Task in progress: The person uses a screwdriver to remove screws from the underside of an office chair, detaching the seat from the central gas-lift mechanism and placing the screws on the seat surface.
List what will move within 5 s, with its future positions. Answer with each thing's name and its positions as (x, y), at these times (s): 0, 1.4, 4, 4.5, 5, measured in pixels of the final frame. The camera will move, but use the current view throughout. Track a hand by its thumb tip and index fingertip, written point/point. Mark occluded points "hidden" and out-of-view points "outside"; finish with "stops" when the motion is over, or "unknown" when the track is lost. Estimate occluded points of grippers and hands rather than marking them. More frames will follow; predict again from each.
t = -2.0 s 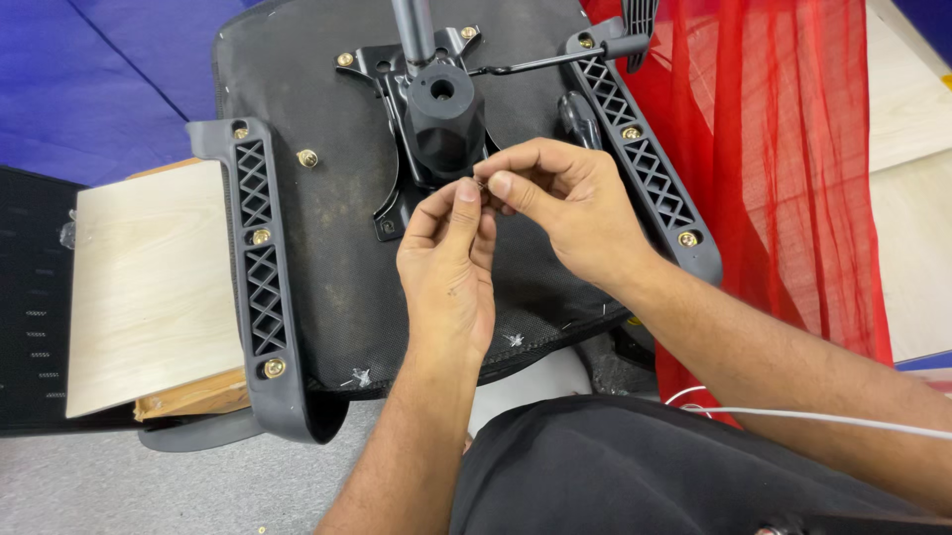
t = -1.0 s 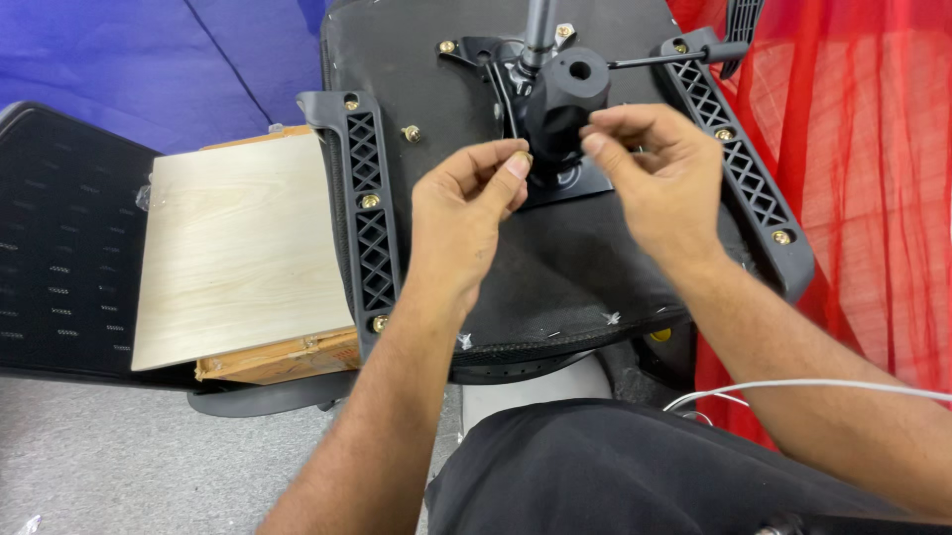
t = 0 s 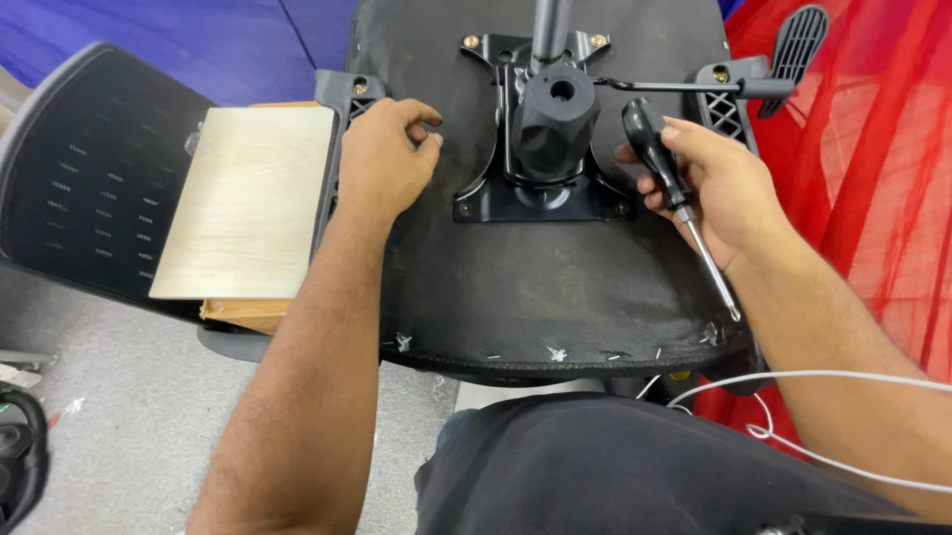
black-handled screwdriver: (680, 205) outside hidden (653, 166) (635, 200)
left hand: (435, 136)/(434, 119) (578, 36)/(572, 24) (586, 45)/(600, 40) (589, 49)/(596, 42) (594, 43)/(597, 37)
right hand: (669, 133)/(642, 125) outside unknown

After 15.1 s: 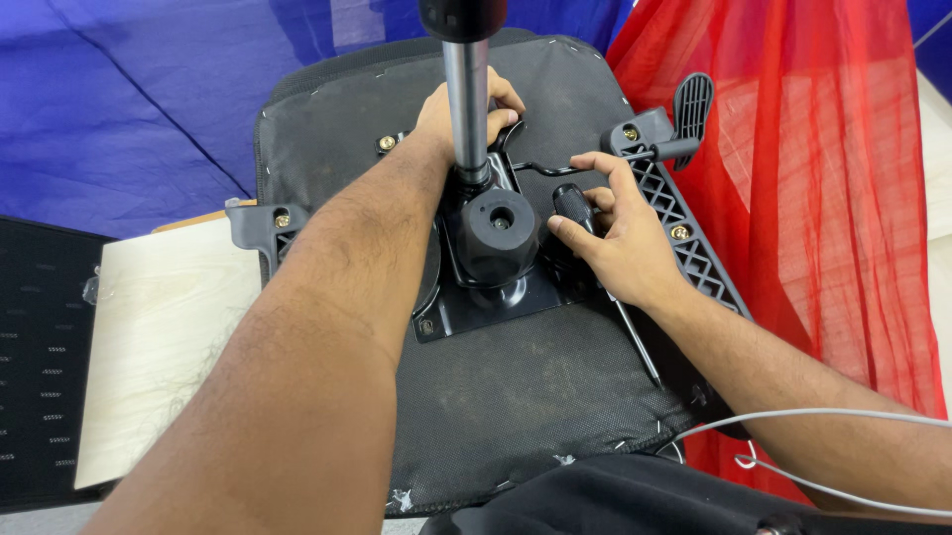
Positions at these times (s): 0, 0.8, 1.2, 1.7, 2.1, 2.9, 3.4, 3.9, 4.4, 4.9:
left hand: (518, 115)/(520, 106) (519, 114)/(505, 110) (517, 115)/(500, 114) (514, 114)/(511, 102) (522, 111)/(507, 109) (522, 110)/(505, 107) (518, 112)/(499, 102) (517, 109)/(516, 104) stops
right hand: (557, 225)/(580, 162) (555, 226)/(578, 164) (556, 227)/(579, 163) (557, 226)/(580, 164) (556, 226)/(579, 163) (555, 222)/(577, 161) (554, 224)/(576, 162) (554, 224)/(577, 161) (550, 251)/(573, 163) (555, 118)/(554, 98)

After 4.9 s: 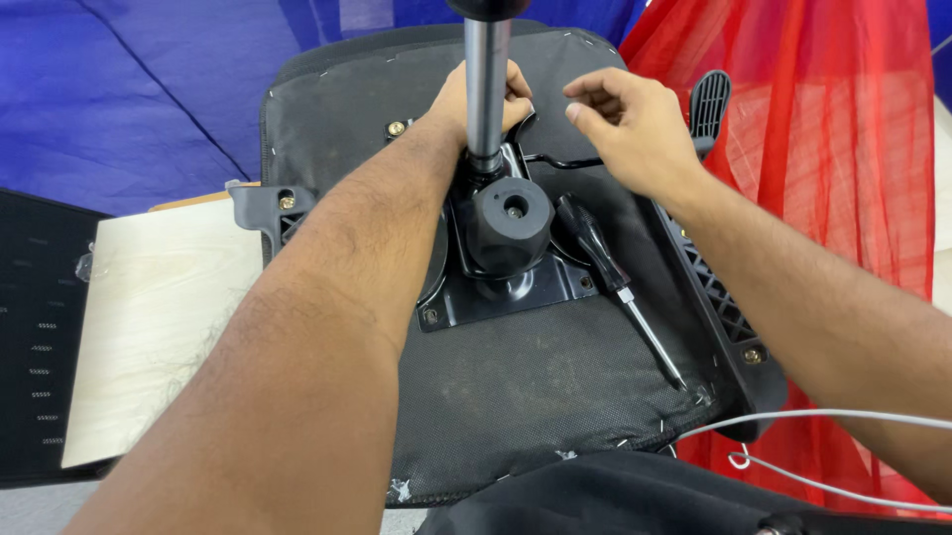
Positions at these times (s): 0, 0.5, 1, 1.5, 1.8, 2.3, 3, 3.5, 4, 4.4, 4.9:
left hand: (525, 106)/(524, 98) (505, 112)/(519, 91) (506, 114)/(512, 92) (504, 114)/(513, 96) stops
right hand: (571, 112)/(570, 92) (514, 103)/(535, 94) (521, 103)/(528, 90) (522, 105)/(533, 96) (522, 105)/(522, 93) (519, 106)/(521, 97) (519, 104)/(535, 100) (522, 106)/(535, 97) (525, 105)/(527, 95) stops

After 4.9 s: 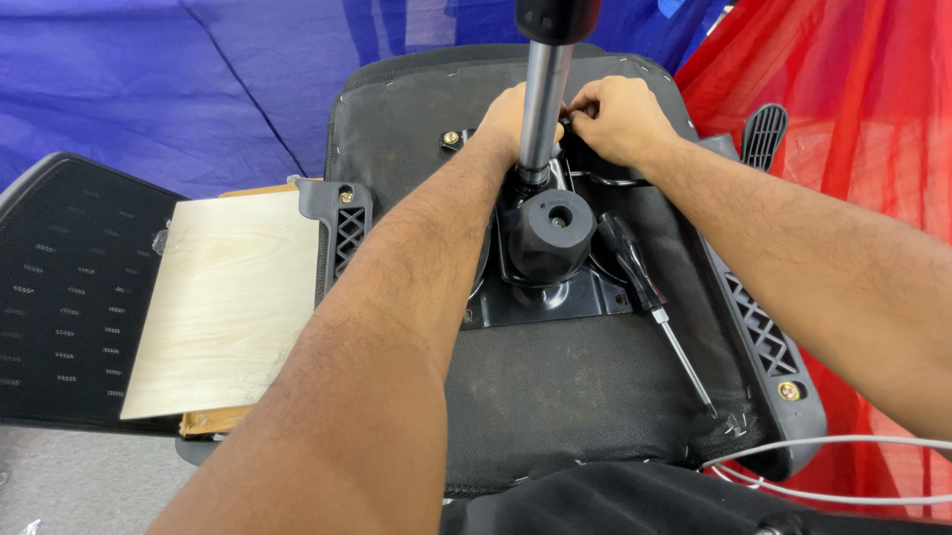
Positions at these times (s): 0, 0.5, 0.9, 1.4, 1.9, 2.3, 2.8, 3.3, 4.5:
brass screw with washer: (565, 114) (567, 119) (576, 119) (569, 104) (575, 75) (577, 76) (570, 83) hidden (573, 77)
left hand: (547, 131)/(560, 114) (547, 129)/(561, 115) (548, 132)/(561, 115) (556, 118)/(551, 117) (576, 87)/(575, 88) (569, 82)/(580, 87) (565, 75)/(574, 89) (563, 82)/(569, 86) (566, 81)/(560, 73)
right hand: (578, 117)/(574, 111) (576, 122)/(582, 117) (580, 119)/(591, 116) (564, 104)/(570, 104) (571, 80)/(568, 66) (579, 77)/(578, 66) (575, 82)/(566, 67) (561, 103)/(568, 75) (568, 83)/(572, 72)

